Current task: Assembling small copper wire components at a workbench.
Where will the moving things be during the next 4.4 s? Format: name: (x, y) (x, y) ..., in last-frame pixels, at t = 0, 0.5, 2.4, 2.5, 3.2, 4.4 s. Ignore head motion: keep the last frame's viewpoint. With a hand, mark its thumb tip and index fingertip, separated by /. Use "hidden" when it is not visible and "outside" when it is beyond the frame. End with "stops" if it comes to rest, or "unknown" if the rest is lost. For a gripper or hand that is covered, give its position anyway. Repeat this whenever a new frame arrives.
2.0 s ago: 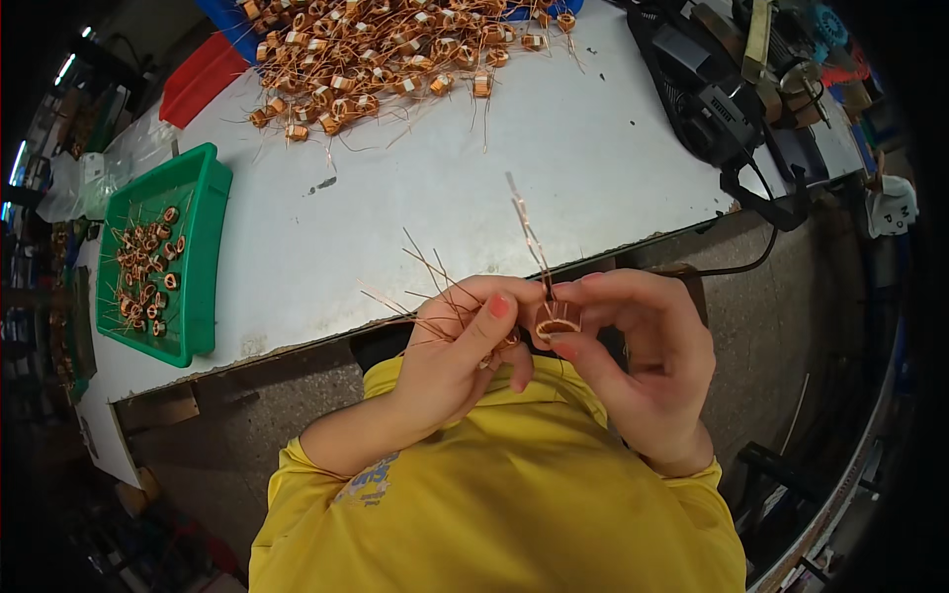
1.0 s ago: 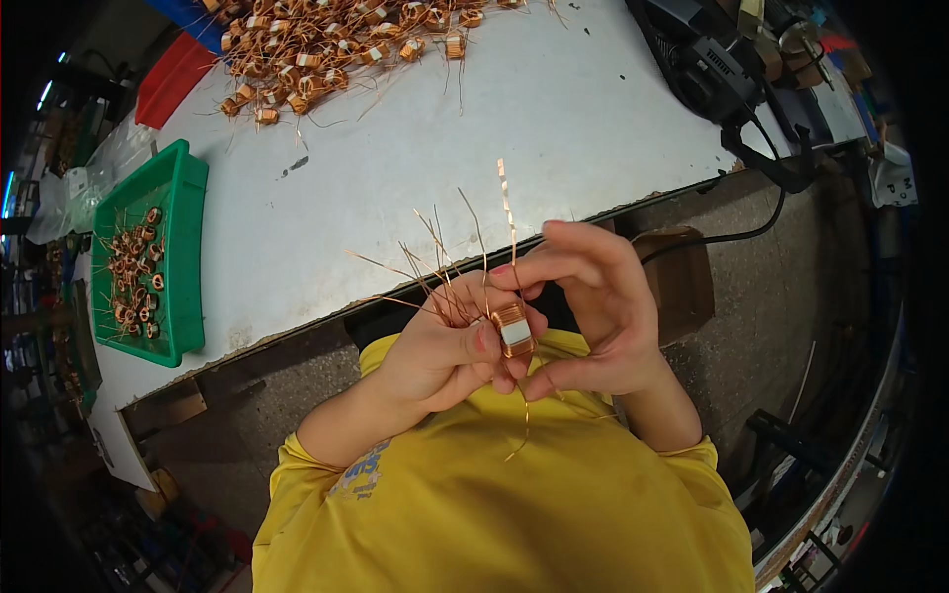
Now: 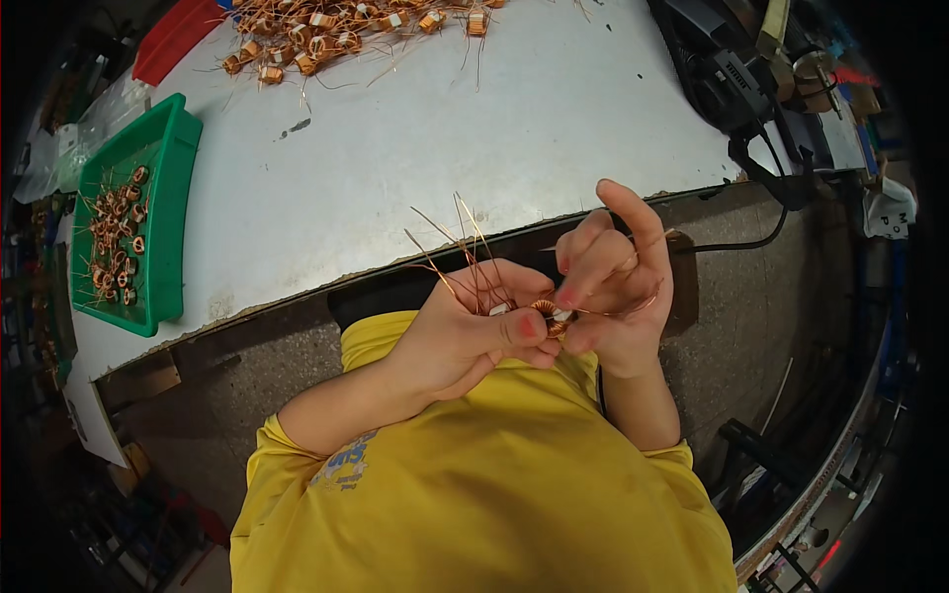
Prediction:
bunch of copper coils: (497, 310) (488, 325) (394, 201) (369, 176) (343, 216) (467, 318)
copper coil with white band: (476, 24) (476, 24) hidden hidden (548, 57) (516, 259)
left hand: (535, 325)/(551, 283) (543, 348)/(544, 304) (413, 176)/(396, 174) (397, 181)/(381, 179) (328, 146)/(348, 175) (493, 261)/(509, 224)
right hand: (550, 365)/(598, 193) (532, 308)/(499, 255) (499, 29)/outside (520, 36)/outside (567, 68)/(572, 32) (518, 287)/(537, 238)

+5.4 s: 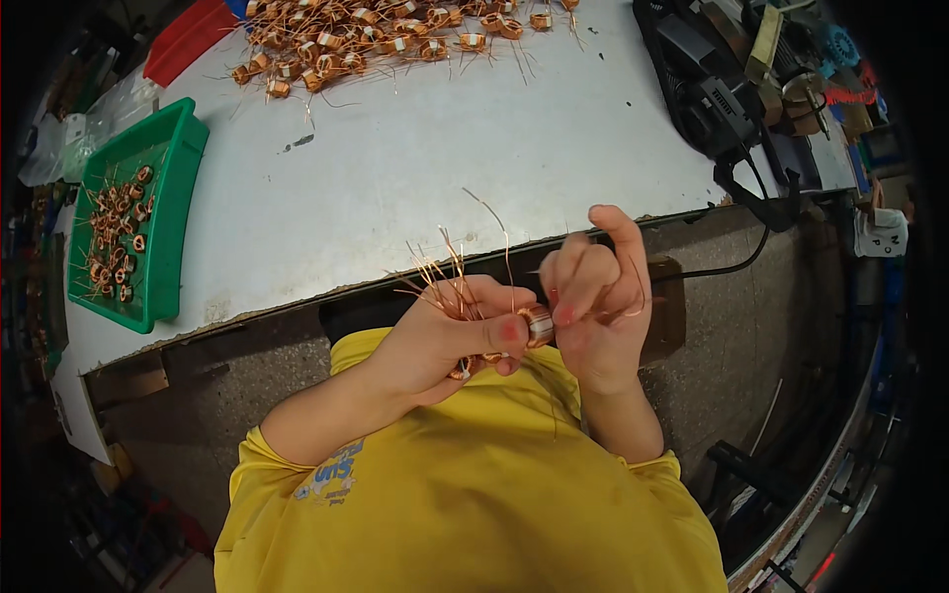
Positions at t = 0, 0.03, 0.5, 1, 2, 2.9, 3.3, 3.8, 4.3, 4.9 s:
bunch of copper coils: (472, 359) (473, 357) (479, 362) (483, 334) (447, 399) (454, 366) (465, 365) (465, 361) (492, 388) (419, 223)
copper coil with white band: (535, 325) (535, 321) (541, 324) (536, 326) (495, 410) (509, 370) (521, 366) (524, 361) (538, 393) hidden
left hand: (515, 331)/(533, 300) (518, 326)/(535, 297) (524, 328)/(540, 304) (536, 330)/(537, 299) (504, 431)/(501, 400) (503, 387)/(504, 363) (516, 374)/(519, 344) (515, 388)/(520, 339) (538, 420)/(543, 385) (462, 229)/(455, 224)
right hand: (559, 380)/(594, 211) (556, 378)/(597, 212) (505, 399)/(556, 211) (547, 324)/(540, 230) (782, 319)/(773, 335) (615, 327)/(619, 332) (663, 298)/(640, 295) (666, 263)/(643, 263) (635, 268)/(617, 275) (614, 267)/(598, 271)

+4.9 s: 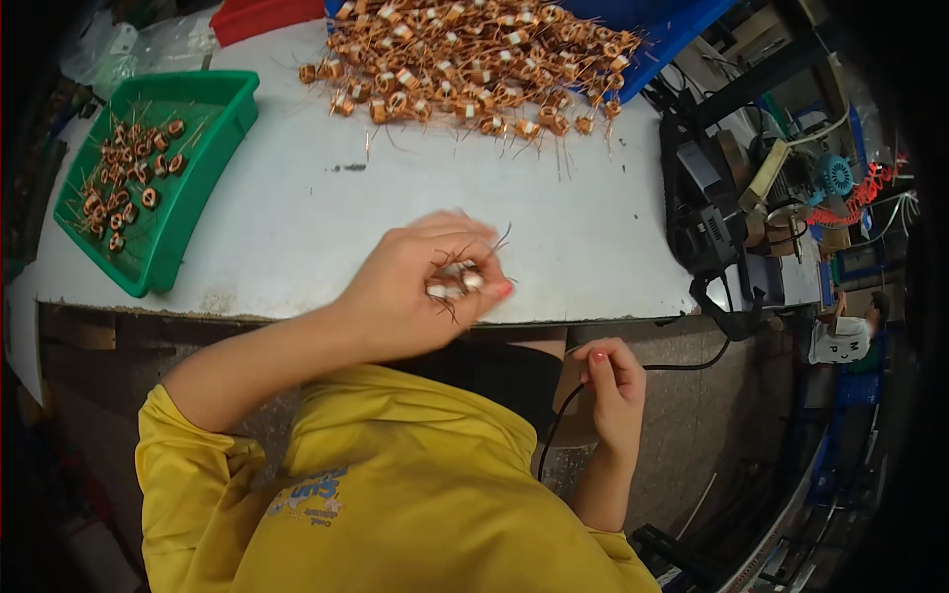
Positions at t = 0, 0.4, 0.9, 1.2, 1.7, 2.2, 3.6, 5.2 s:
bunch of copper coils: (451, 283) (413, 254) (424, 267) (395, 234) (356, 209) (428, 369) (454, 432) (473, 465)
copper coil with white band: hidden hidden hidden (613, 80) (644, 132) (518, 335) (517, 394) (508, 478)
left hand: (486, 298)/(484, 293) (448, 270)/(449, 268) (456, 280)/(455, 264) (435, 253)/(438, 229) (386, 147)/(391, 168) (483, 332)/(492, 331) (503, 393)/(515, 384) (507, 498)/(492, 467)
right hand: (595, 353)/(581, 354) (583, 326)/(569, 330) (614, 68)/(628, 78) (620, 74)/(639, 77) (655, 135)/(663, 123) (515, 366)/(533, 320) (511, 452)/(569, 329) (565, 449)/(552, 449)

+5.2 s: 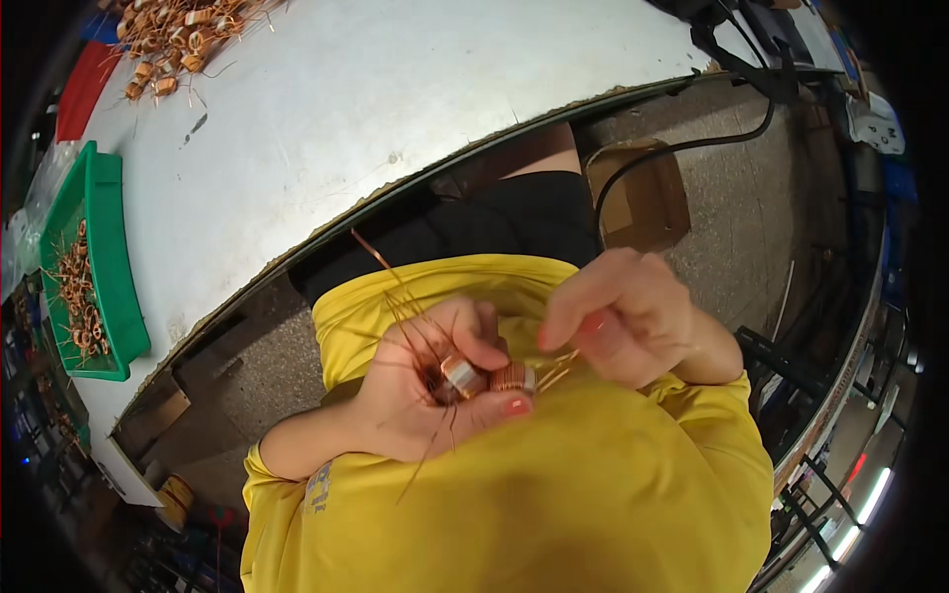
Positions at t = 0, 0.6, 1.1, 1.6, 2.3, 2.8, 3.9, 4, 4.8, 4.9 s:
bunch of copper coils: (457, 378) (421, 324) (275, 223) (192, 198) hidden hidden hidden hidden hidden hidden
copper coil with white band: (512, 381) (477, 333) (321, 176) hidden hidden hidden hidden hidden hidden hidden
copper coil with white band: outside outside outside outside outside outside outside (423, 99) (430, 237) (439, 247)
left hand: (521, 408)/(482, 374) (473, 360)/(456, 315) (317, 174)/(313, 159) (205, 99)/(213, 77) (25, 276)/(21, 276) (187, 156)/(181, 118) (382, 135)/(381, 100) (388, 141)/(389, 92) (413, 250)/(398, 216) (421, 262)/(404, 230)
right hand: (582, 317)/(558, 326) (689, 181)/(668, 181) (630, 167)/(609, 177) (594, 164)/(577, 175) (603, 168)/(586, 175) (532, 17)/(506, 22) outside (432, 75)/(465, 45) (456, 313)/(410, 110) (468, 325)/(425, 106)

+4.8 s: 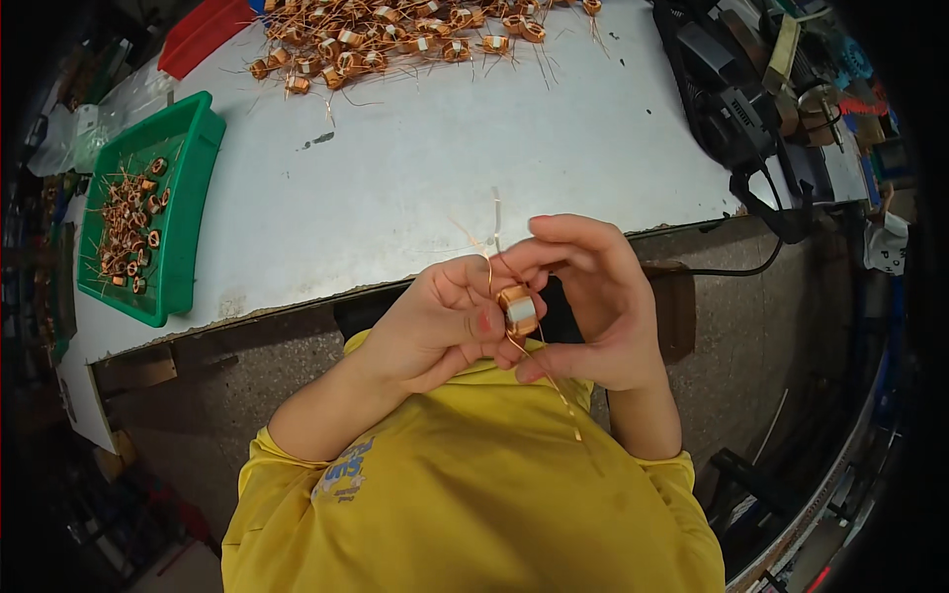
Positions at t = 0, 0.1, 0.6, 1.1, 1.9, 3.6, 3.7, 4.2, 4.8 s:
copper coil with white band: (517, 310) (524, 319) (539, 316) (548, 325) (558, 365) hidden hidden (453, 310) (465, 321)
copper coil with white band: hidden hidden hidden hidden hidden hidden hidden (531, 292) (525, 327)
left hand: (500, 316)/(494, 288) (504, 326)/(497, 300) (519, 326)/(530, 299) (530, 337)/(551, 299) (567, 392)/(563, 353) (461, 273)/(461, 329) (441, 233)/(457, 290) (509, 308)/(523, 270) (501, 327)/(519, 295)
right hand: (516, 370)/(534, 219) (525, 380)/(546, 221) (550, 370)/(601, 243) (525, 390)/(552, 223) (558, 347)/(525, 310) outside outside (540, 329)/(541, 252) (514, 379)/(547, 252)

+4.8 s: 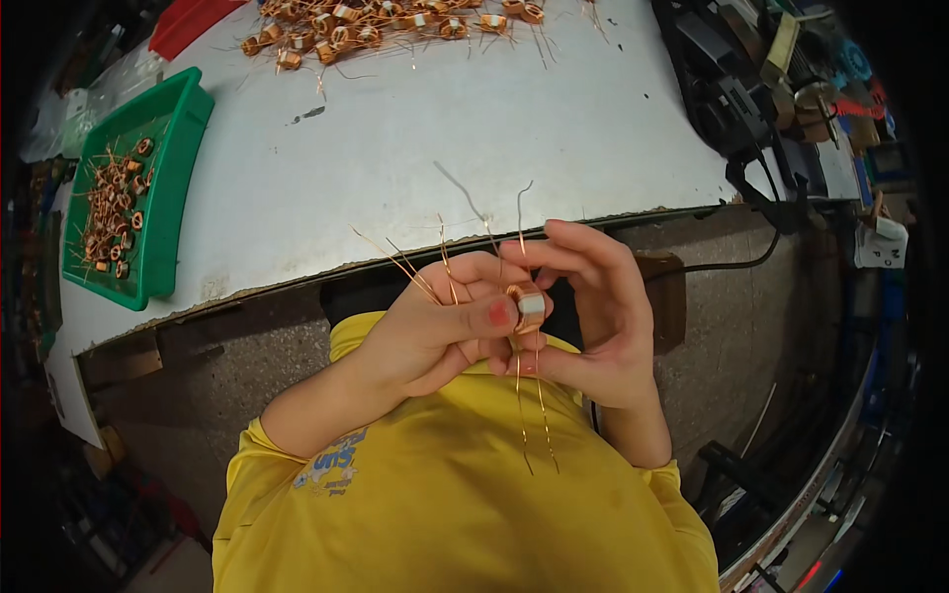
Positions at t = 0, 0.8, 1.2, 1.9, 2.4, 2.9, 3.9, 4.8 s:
copper coil with white band: (462, 300) (476, 314) (484, 319) (484, 357) (493, 369) (487, 389) (501, 384) hidden
copper coil with white band: (525, 307) (545, 317) (549, 329) (547, 374) (551, 394) (515, 394) hidden hidden
left hand: (500, 306)/(518, 273) (529, 330)/(543, 290) (536, 339)/(546, 304) (542, 388)/(541, 368) (530, 416)/(520, 375) (520, 453)/(561, 412) (562, 370)/(574, 380) (582, 335)/(584, 348)
right hand: (512, 363)/(548, 229) (514, 392)/(543, 221) (554, 378)/(593, 213) (560, 358)/(513, 325) (737, 324)/(731, 332) (660, 167)/(637, 196) (441, 49)/(420, 25) (463, 32)/outside

